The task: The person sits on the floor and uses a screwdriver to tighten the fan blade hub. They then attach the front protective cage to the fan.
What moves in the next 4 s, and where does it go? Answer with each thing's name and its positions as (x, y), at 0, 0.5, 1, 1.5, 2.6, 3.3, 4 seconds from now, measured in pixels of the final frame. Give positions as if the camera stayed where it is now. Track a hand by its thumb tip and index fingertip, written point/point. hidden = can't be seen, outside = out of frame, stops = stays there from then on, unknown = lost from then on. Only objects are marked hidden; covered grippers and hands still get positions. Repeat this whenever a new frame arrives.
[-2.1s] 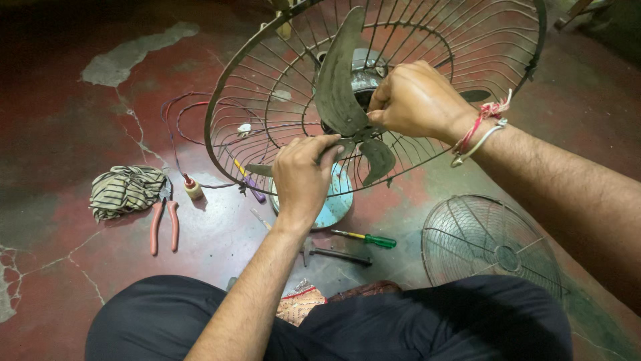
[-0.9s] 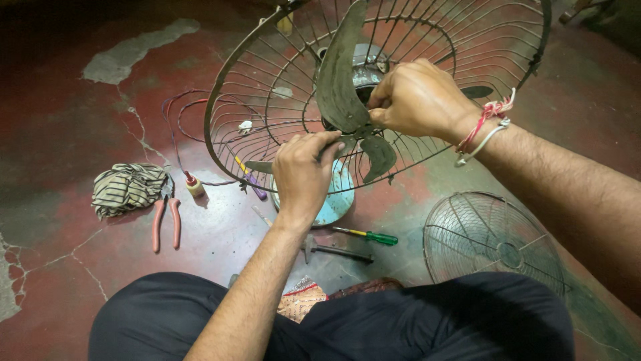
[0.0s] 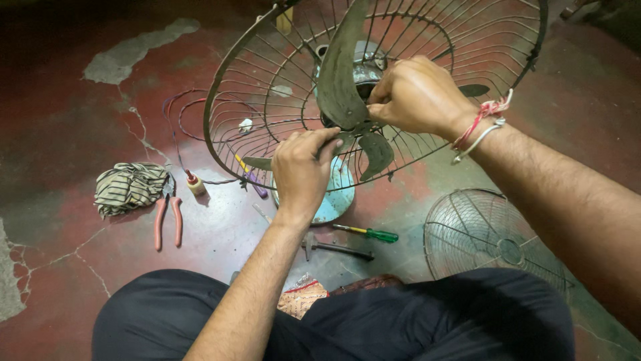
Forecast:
green-handled screwdriver: (368, 233) (368, 233) (368, 233) (370, 230) (442, 119) (412, 65) (394, 70)
metal four-blade fan propeller: (354, 131) (356, 131) (357, 123) (357, 123) (349, 123) (350, 123) (344, 122)
left hand: (340, 142)/(335, 132) (344, 146)/(341, 131) (367, 218)/(361, 210) (344, 246)/(348, 221) (340, 130)/(316, 114) (352, 128)/(336, 119) (343, 129)/(330, 117)
right hand: (377, 112)/(376, 101) (391, 106)/(404, 107) (378, 208)/(383, 207) (376, 238)/(374, 227) (457, 137)/(459, 118) (436, 68)/(419, 49) (423, 70)/(402, 51)

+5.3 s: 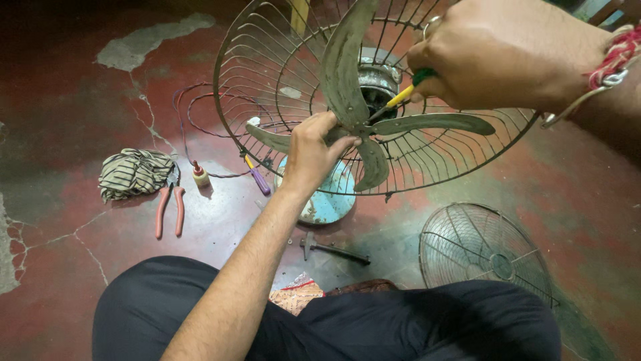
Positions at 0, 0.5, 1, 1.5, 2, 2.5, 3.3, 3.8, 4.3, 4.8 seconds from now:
green-handled screwdriver: (412, 89) (416, 88) (402, 90) (399, 88) (395, 86) (392, 88) (391, 92) (391, 94) (391, 97) (398, 92)
left hand: (359, 142)/(348, 122) (359, 141)/(345, 121) (359, 141)/(346, 125) (360, 140)/(336, 132) (362, 139)/(336, 136) (362, 138)/(339, 132) (362, 130)/(343, 111) stops
right hand: (424, 84)/(419, 71) (431, 98)/(418, 74) (435, 71)/(428, 69) (425, 80)/(416, 69) (421, 75)/(419, 64) (420, 75)/(409, 65) (421, 76)/(428, 68) (407, 78)/(425, 72) (407, 89)/(445, 82) (428, 78)/(432, 69)

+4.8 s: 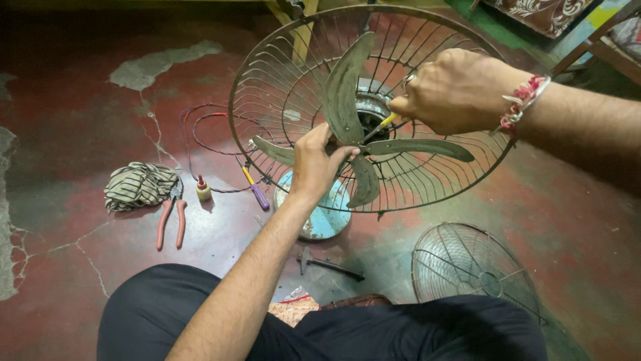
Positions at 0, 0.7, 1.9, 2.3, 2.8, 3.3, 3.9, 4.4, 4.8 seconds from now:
left hand: (358, 151)/(343, 133) (358, 150)/(346, 130) (357, 151)/(346, 128) (358, 152)/(346, 129) (357, 151)/(346, 130) (357, 150)/(345, 128) (359, 148)/(333, 143) stops
right hand: (416, 108)/(419, 100) (409, 103)/(439, 108) (429, 110)/(411, 104) (426, 109)/(411, 105) (422, 106)/(412, 101) (418, 101)/(414, 101) (411, 105)/(423, 105) (414, 107)/(427, 102) (413, 105)/(421, 107)

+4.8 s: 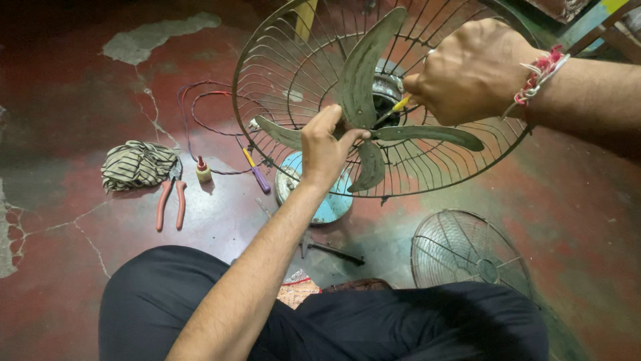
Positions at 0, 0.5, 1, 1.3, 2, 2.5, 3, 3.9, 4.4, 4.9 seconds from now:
green-handled screwdriver: (403, 103) (403, 104) (406, 104) (431, 118) (396, 239) (371, 252) (364, 255) stops
metal four-blade fan propeller: (369, 133) (368, 134) (366, 131) (366, 138) (363, 144) (363, 144) (363, 144) (363, 144) (363, 144) (356, 140)
fan with rear wire cage and blue base: (387, 89) (387, 89) (387, 89) (387, 89) (387, 89) (387, 89) (387, 89) (387, 89) (387, 89) (369, 96)
small metal screw: hidden hidden hidden hidden hidden hidden hidden (357, 227) (401, 170) hidden
left hand: (368, 131)/(340, 127) (368, 130)/(343, 126) (365, 131)/(341, 123) (357, 139)/(342, 125) (350, 215)/(344, 210) (329, 254)/(327, 250) (326, 251)/(323, 251) (353, 216)/(356, 218) (359, 158)/(349, 147) (348, 146)/(335, 139)
right hand: (428, 85)/(436, 88) (431, 89)/(424, 91) (426, 96)/(434, 94) (448, 114)/(464, 119) (396, 241)/(397, 233) (372, 256)/(371, 251) (366, 262)/(365, 255) (371, 228)/(372, 217) (403, 181)/(405, 175) (385, 154)/(385, 146)

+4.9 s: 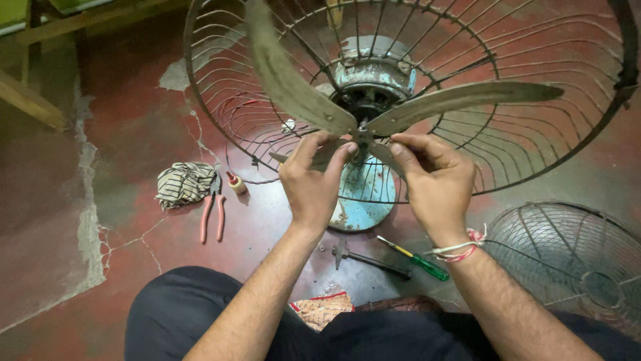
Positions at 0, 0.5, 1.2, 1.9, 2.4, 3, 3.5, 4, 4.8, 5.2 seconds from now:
metal four-blade fan propeller: (363, 135) (334, 120) (335, 114) (338, 112) (343, 113) (338, 111) stops
fan with rear wire cage and blue base: (374, 82) (381, 94) (381, 83) (372, 63) (372, 57) (373, 51) stops
left hand: (350, 145)/(335, 139) (327, 130)/(324, 118) (327, 115)/(331, 123) (334, 125)/(327, 124) (340, 128)/(321, 130) (338, 126)/(316, 117) (340, 129)/(319, 91) stops
right hand: (397, 147)/(397, 138) (365, 141)/(364, 132) (351, 117)/(351, 108) (349, 102)/(350, 92) (351, 101)/(349, 93) (348, 103)/(351, 93) (350, 96)/(351, 87) (352, 98)/(353, 89) (346, 105)/(353, 94) (345, 105)/(350, 92)

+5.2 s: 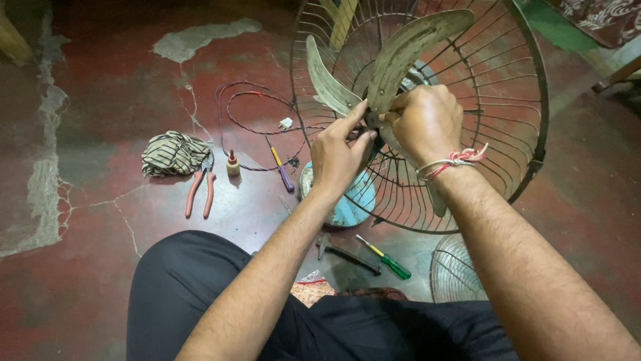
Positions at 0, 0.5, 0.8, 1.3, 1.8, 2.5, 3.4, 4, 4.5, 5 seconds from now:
left hand: (375, 135)/(367, 98) (375, 134)/(367, 97) (377, 135)/(369, 96) (375, 134)/(371, 96) (375, 134)/(369, 96) (376, 134)/(370, 94) (376, 136)/(370, 98) (376, 136)/(371, 97) (371, 136)/(348, 109) (406, 230)/(395, 230)
right hand: (386, 114)/(393, 104) (388, 113)/(393, 104) (392, 114)/(393, 101) (389, 116)/(391, 102) (388, 114)/(391, 104) (390, 111)/(392, 102) (399, 112)/(393, 102) (395, 115)/(396, 109) (407, 169)/(408, 162) (397, 244)/(402, 241)

